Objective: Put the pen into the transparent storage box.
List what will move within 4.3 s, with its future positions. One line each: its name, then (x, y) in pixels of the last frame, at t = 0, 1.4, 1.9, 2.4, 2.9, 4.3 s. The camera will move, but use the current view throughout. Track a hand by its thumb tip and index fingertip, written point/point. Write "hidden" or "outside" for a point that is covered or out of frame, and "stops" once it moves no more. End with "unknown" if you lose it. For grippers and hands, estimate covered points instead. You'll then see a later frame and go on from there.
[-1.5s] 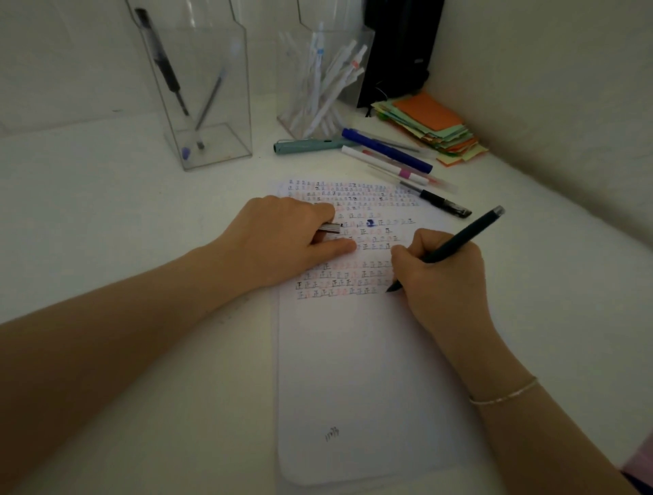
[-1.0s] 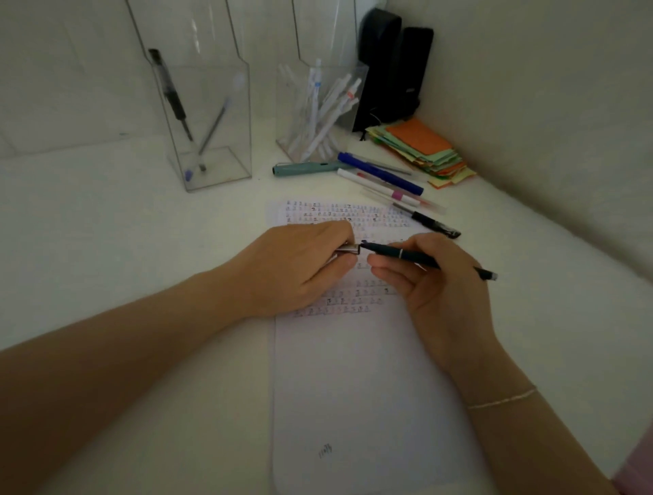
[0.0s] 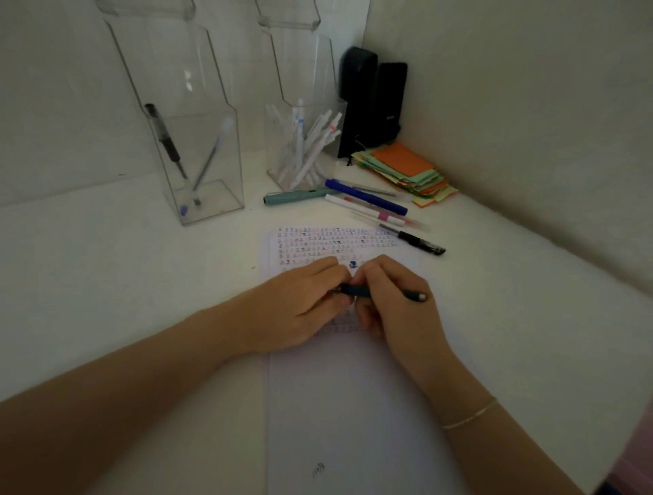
clear gel pen with black cap: (400, 235) (400, 235) (400, 235) (378, 172) (371, 196) (435, 278)
left hand: (352, 294)/(347, 299) (624, 362)/(620, 348) (311, 257)/(315, 256) (318, 242)/(315, 235) (335, 228)/(332, 254) (330, 280)/(294, 277)
right hand: (367, 265)/(354, 291) outside (381, 222)/(379, 194) (363, 180)/(365, 169) (323, 188)/(346, 207) (380, 281)/(395, 306)

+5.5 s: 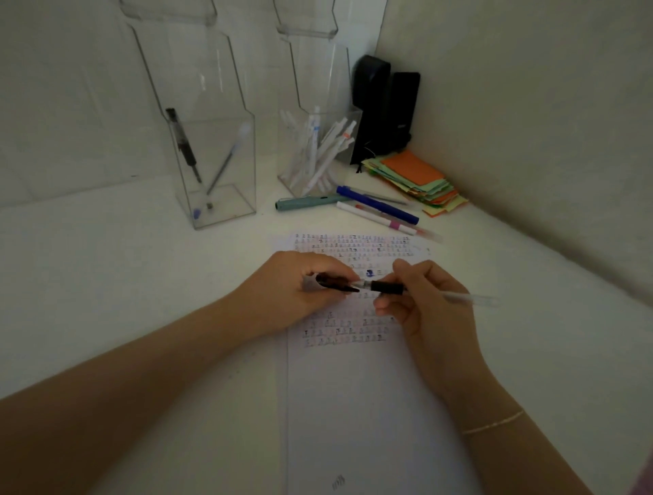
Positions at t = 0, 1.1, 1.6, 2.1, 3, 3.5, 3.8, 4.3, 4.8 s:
clear gel pen with black cap: (423, 293) (372, 277) (331, 126) (196, 88) (201, 159) stops
teal fountain pen: (312, 201) (312, 201) (312, 201) (312, 201) (293, 187) (297, 206) (309, 186) (421, 178) (468, 296)
left hand: (346, 291)/(358, 276) (350, 247)/(347, 274) (277, 196)/(274, 183) (283, 234)/(285, 222) (286, 227)/(283, 213) (295, 220)/(282, 180) (292, 208)/(298, 193) (316, 232)/(307, 215) (349, 302)/(336, 271)
right hand: (398, 263)/(393, 283) (422, 240)/(431, 237) (325, 124)/(311, 65) (197, 82)/(185, 44) (301, 195)/(291, 182) (274, 208)/(280, 175) (286, 180)/(302, 181) (405, 158)/(391, 180) (404, 278)/(408, 301)

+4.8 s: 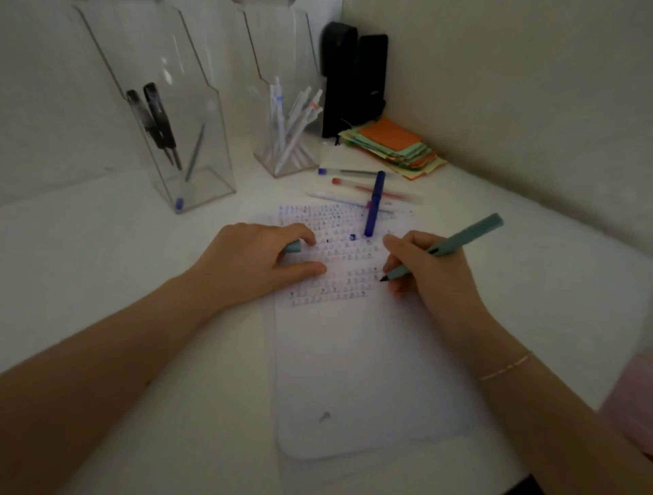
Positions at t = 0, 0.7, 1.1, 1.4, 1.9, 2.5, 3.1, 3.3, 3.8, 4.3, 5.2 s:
teal fountain pen: (443, 247) (430, 251) (430, 251) (431, 252) (431, 252) (406, 248) (368, 256) (363, 248) (353, 253) outside hidden
left hand: (327, 264)/(316, 238) (326, 264)/(314, 241) (326, 264)/(313, 242) (327, 265)/(314, 243) (331, 265)/(315, 241) (329, 249)/(335, 244) (341, 259)/(349, 249) (335, 251)/(336, 253) (341, 249)/(341, 251) (583, 306)/(589, 276) (630, 353)/outside
right hand: (379, 236)/(386, 259) (380, 261)/(388, 272) (380, 261)/(389, 272) (382, 265)/(393, 276) (381, 262)/(393, 276) (395, 230)/(390, 237) (379, 232)/(351, 241) (407, 219)/(402, 238) (358, 247)/(355, 250) outside (604, 490)/(590, 477)

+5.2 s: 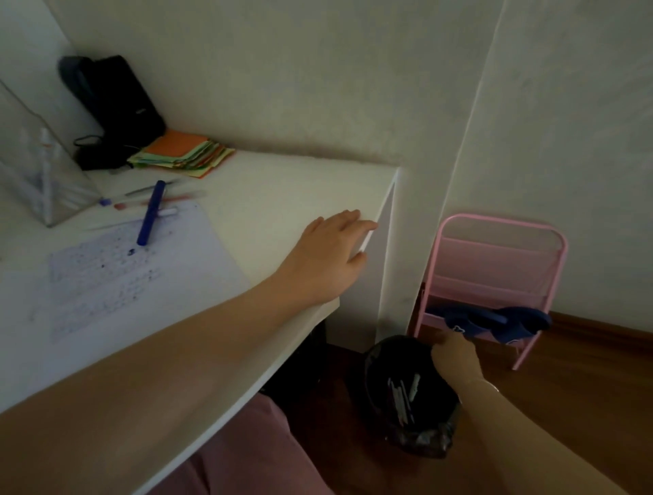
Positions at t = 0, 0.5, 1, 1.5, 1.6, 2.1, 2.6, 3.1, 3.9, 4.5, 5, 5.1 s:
thick blue pen: (151, 212) (151, 212) (152, 213) (93, 208) (80, 225) (76, 228) (171, 189) (194, 235) (205, 231) (202, 230) (209, 230) (209, 232)
left hand: (363, 246)/(375, 216) (328, 201)/(339, 199) (59, 281)/(71, 272) (33, 261)/outside (23, 254)/outside outside/(25, 258) (32, 262)/(33, 259) (88, 286)/(77, 290) (88, 284)/(80, 285) stops
right hand: (440, 351)/(433, 347) (339, 155)/(319, 151) (139, 203)/(135, 199) (64, 201)/(66, 201) (42, 209)/(41, 217) outside (98, 188)/(103, 199) (106, 256)/(123, 263) (144, 258)/(158, 269) (130, 252)/(140, 264) (146, 258)/(164, 268) (148, 259)/(163, 268)

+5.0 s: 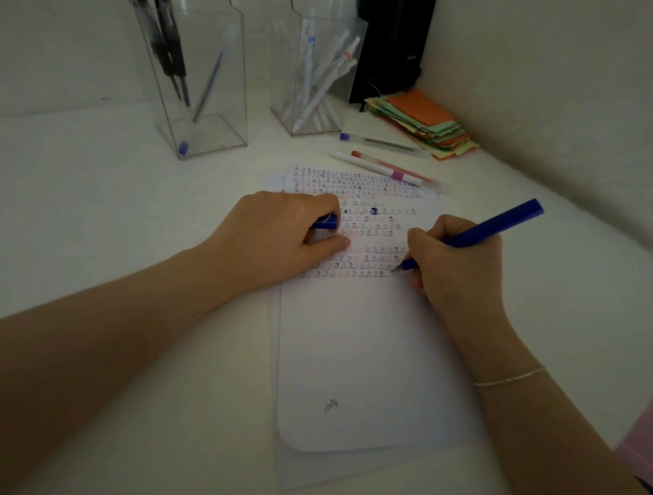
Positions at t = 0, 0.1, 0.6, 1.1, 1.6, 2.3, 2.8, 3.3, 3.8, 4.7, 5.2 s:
thick blue pen: (468, 237) (467, 238) (464, 238) (496, 237) (423, 230) (386, 231) (593, 178) outside hidden hidden hidden
white pen with pink band: (377, 168) (377, 168) (377, 168) (377, 168) (377, 168) (377, 168) (377, 168) (377, 168) (377, 168) (377, 168) (357, 154)
left hand: (352, 234)/(334, 223) (353, 234)/(333, 224) (352, 234)/(334, 223) (345, 212)/(347, 210) (353, 223)/(356, 223) (362, 230)/(370, 213) (476, 212)/(468, 146) outside outside (325, 202)/(331, 199) (328, 200)/(332, 199)
right hand: (409, 236)/(416, 255) (409, 237)/(415, 255) (406, 239)/(412, 258) (426, 199)/(439, 218) (400, 210)/(400, 220) (397, 201)/(387, 227) (614, 144)/(602, 173) outside outside (377, 165)/(369, 144) (375, 160)/(373, 150)

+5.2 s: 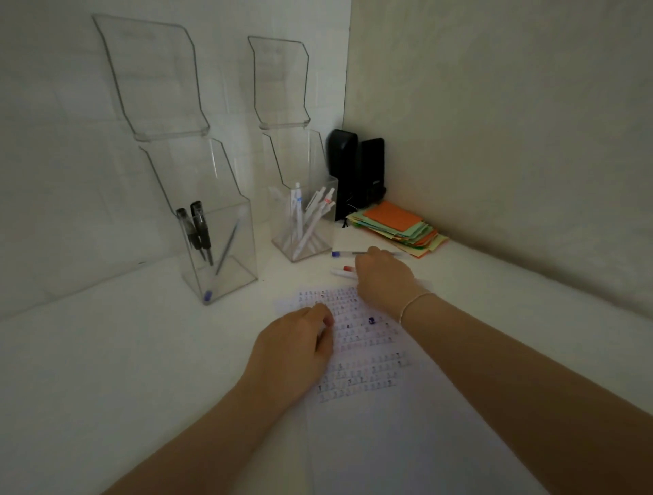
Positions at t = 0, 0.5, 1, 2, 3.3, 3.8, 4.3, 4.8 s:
white pen with pink band: (349, 275) (336, 253) (338, 270) (387, 282) (445, 330) (441, 329) (441, 331) (449, 336)
left hand: (332, 322)/(336, 319) (337, 303)/(332, 294) (333, 300)/(331, 305) (373, 310)/(360, 343) (363, 336)/(338, 352) (361, 333)/(339, 348) (358, 328)/(341, 351) (376, 342)/(371, 342)
right hand: (364, 274)/(361, 263) (324, 248)/(334, 247) (331, 259)/(345, 261) (345, 283)/(354, 308) (409, 339)/(414, 355) (409, 339)/(418, 354) (408, 340)/(416, 355) (410, 310)/(427, 324)

